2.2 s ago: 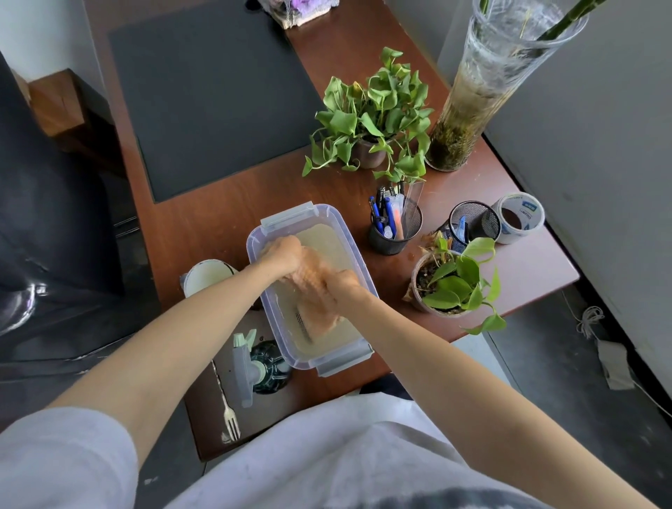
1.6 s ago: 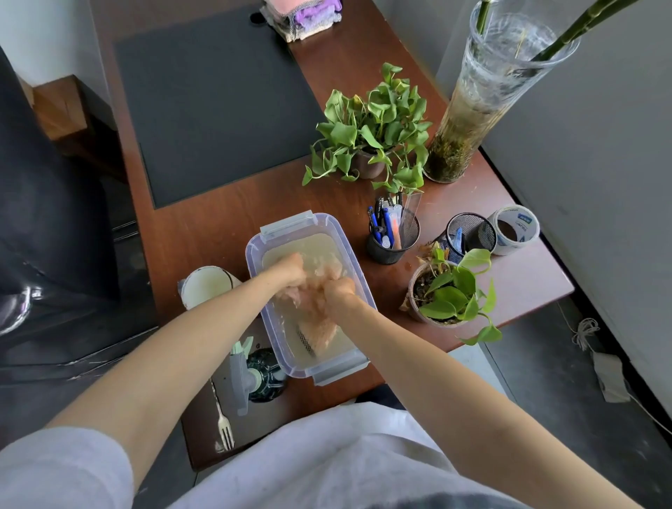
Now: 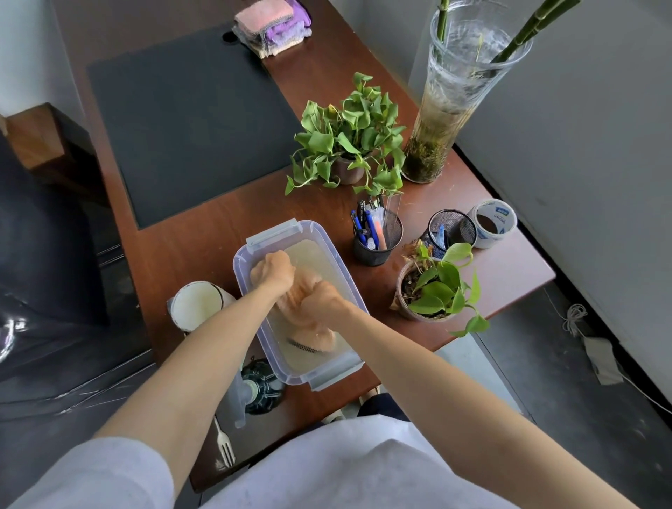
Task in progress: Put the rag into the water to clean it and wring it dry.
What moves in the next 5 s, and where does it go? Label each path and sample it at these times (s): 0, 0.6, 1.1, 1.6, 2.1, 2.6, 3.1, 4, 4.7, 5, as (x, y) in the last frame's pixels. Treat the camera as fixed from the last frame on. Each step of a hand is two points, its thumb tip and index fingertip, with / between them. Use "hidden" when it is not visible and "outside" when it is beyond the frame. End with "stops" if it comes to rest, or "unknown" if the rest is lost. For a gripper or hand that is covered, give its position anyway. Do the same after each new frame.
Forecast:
peach cleaning rag with dark trim: (304, 313) (298, 320) (295, 307) (290, 304) (299, 267) (296, 287) (304, 272) (304, 272) (308, 287) (316, 300)
left hand: (282, 254)/(277, 258) (271, 284)/(302, 278) (299, 257)/(303, 261) (291, 242)/(298, 248) (255, 169)/(264, 168) (269, 314)/(241, 285) (317, 286)/(295, 249) (303, 243)/(309, 250) (288, 302)/(308, 258) (296, 289)/(313, 261)
right hand: (304, 308)/(306, 298) (291, 290)/(298, 290) (289, 292)/(292, 274) (260, 282)/(275, 269) (290, 277)/(290, 281) (305, 276)/(289, 262) (310, 255)/(294, 238) (287, 300)/(291, 283) (297, 310)/(300, 297) (312, 306)/(319, 308)

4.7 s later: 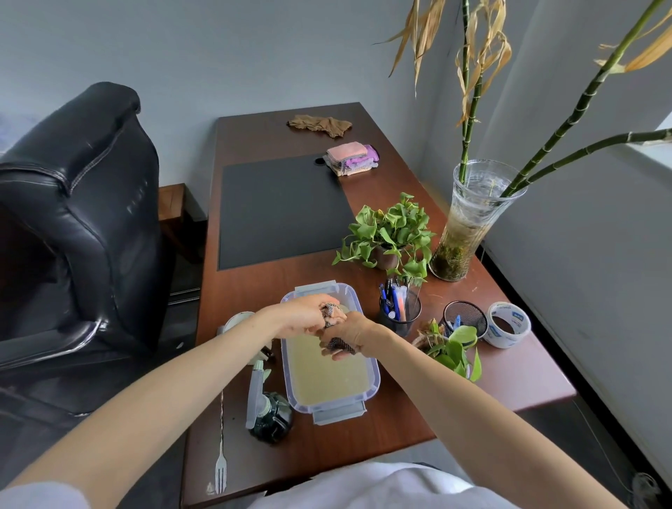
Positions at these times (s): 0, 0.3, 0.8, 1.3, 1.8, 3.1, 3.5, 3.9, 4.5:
peach cleaning rag with dark trim: (334, 327) (338, 340) (335, 339) (331, 333) (332, 326) (326, 310) (335, 288) (407, 292) outside
left hand: (316, 332)/(339, 305) (324, 325)/(342, 308) (327, 339)/(324, 333) (319, 339)/(318, 340) (319, 314)/(324, 310) (308, 305)/(320, 292) (304, 282)/(317, 265) (370, 294)/(391, 275) outside
right hand: (321, 344)/(326, 337) (333, 346)/(339, 347) (333, 344)/(340, 338) (329, 337)/(337, 330) (330, 327)/(331, 325) (321, 298)/(324, 299) (357, 281)/(356, 280) (424, 280)/(427, 287) outside

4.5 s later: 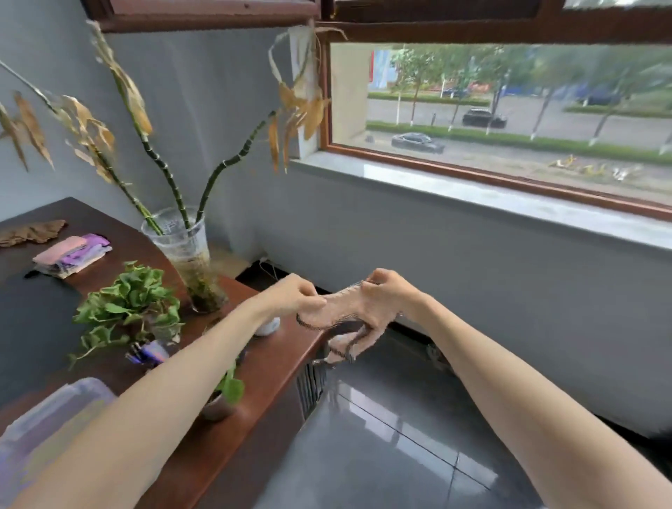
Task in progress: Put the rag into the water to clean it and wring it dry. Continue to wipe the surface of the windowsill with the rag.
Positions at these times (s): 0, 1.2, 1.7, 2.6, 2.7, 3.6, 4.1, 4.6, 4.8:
peach cleaning rag with dark trim: (349, 317) (595, 305) (604, 297) (647, 254) (630, 261) (609, 241) (617, 228) (617, 223) (609, 225)
left hand: (325, 307)/(318, 309) (593, 282)/(594, 303) (573, 255)/(571, 263) (644, 238)/(650, 239) (636, 234)/(644, 236) (569, 217)/(568, 216) (573, 200)/(571, 203) (570, 191)/(570, 194) (573, 185)/(577, 187)
right hand: (363, 285)/(367, 291) (623, 287)/(630, 285) outside outside/(621, 290) (663, 273)/(625, 271) (666, 240)/(671, 245) outside outside (659, 225)/(667, 231)

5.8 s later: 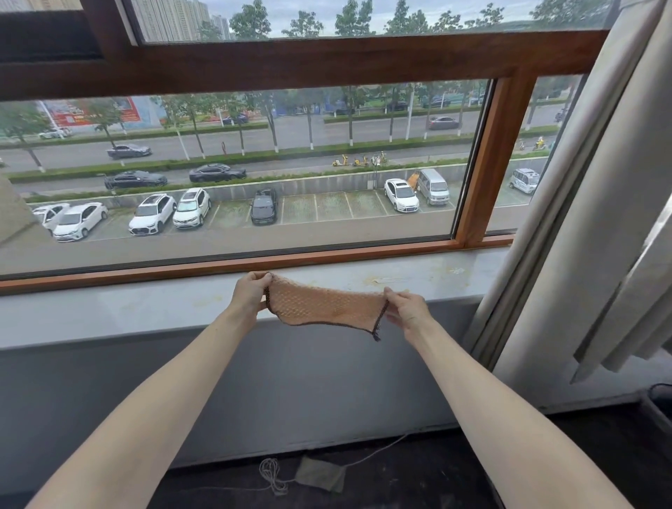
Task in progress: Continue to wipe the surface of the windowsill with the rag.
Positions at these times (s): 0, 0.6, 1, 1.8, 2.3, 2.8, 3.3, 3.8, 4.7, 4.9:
peach cleaning rag with dark trim: (326, 305) (345, 306) (361, 322) (382, 314) (378, 302) (334, 272) (308, 266) (340, 269) (343, 271) (322, 260)
left hand: (271, 277)/(272, 277) (288, 288)/(290, 280) (371, 314)/(358, 285) (367, 311)/(352, 286) (346, 311)/(363, 301) (315, 266)/(325, 265) (304, 263)/(304, 252) (330, 268)/(340, 270) (340, 274)/(345, 265) (315, 262)/(320, 254)
right hand: (382, 291)/(381, 297) (395, 286)/(396, 282) (376, 267)/(362, 284) (405, 313)/(404, 287) (409, 309)/(400, 296) (352, 259)/(352, 262) (333, 240)/(334, 249) (386, 251)/(381, 245) (374, 252)/(369, 251) (376, 250)/(371, 251)

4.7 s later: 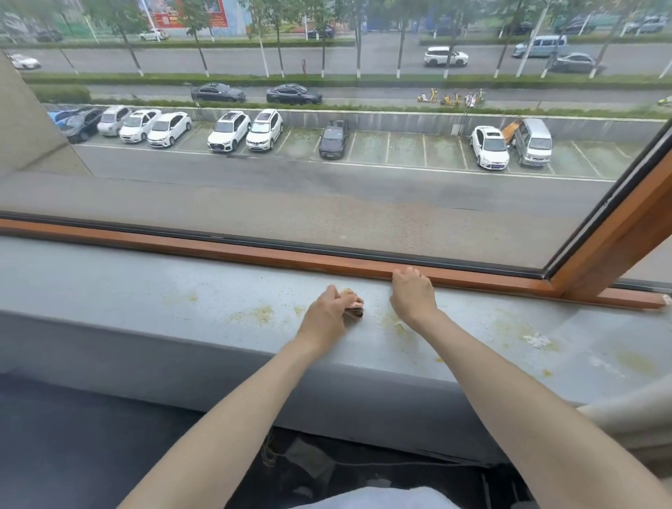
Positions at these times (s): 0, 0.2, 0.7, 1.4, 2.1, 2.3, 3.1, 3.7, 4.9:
peach cleaning rag with dark trim: (350, 307) (323, 284) (352, 273) (404, 298) (350, 297) (393, 345) (387, 329) (415, 300) (399, 291)
left hand: (344, 313)/(356, 298) (311, 286)/(324, 273) (338, 274)/(349, 263) (391, 297)/(409, 286) (336, 297)/(353, 282) (374, 344)/(398, 332) (368, 330)/(392, 321) (401, 296)/(417, 288) (383, 284)/(405, 279)
right hand: (405, 286)/(400, 280) (409, 284)/(403, 280) (423, 287)/(406, 265) (417, 289)/(408, 275) (435, 292)/(408, 273) (433, 288)/(408, 270) (469, 301)/(453, 270) (472, 291)/(450, 263) (470, 291)/(442, 261)

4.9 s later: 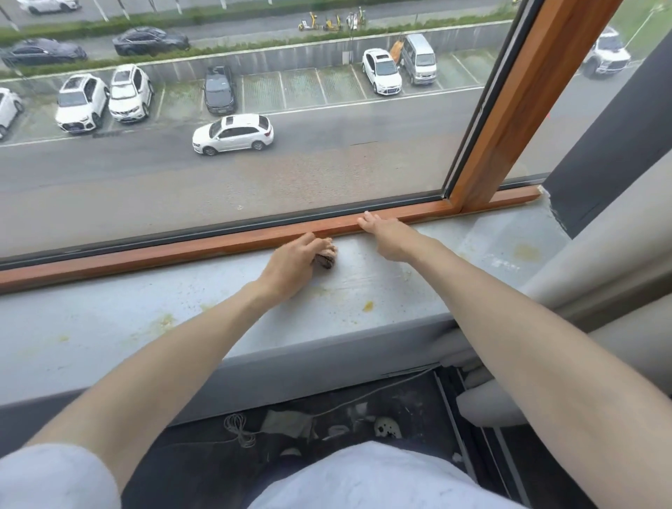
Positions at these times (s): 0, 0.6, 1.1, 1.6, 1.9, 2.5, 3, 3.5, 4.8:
peach cleaning rag with dark trim: (323, 257) (358, 317) (366, 360) (376, 342) (345, 265) (370, 272) (363, 272) (370, 280) (341, 324)
left hand: (305, 255)/(326, 242) (339, 319)/(364, 309) (345, 358)/(369, 349) (355, 336)/(382, 326) (326, 267)/(335, 253) (363, 279)/(367, 263) (349, 279)/(358, 263) (359, 285)/(366, 270) (321, 340)/(331, 307)
right hand: (394, 235)/(360, 211) (393, 241)/(366, 216) (393, 256)/(366, 229) (401, 256)/(369, 230) (405, 250)/(375, 228) (443, 258)/(413, 226) (438, 260)/(408, 228) (431, 249)/(407, 228) (441, 268)/(412, 241)

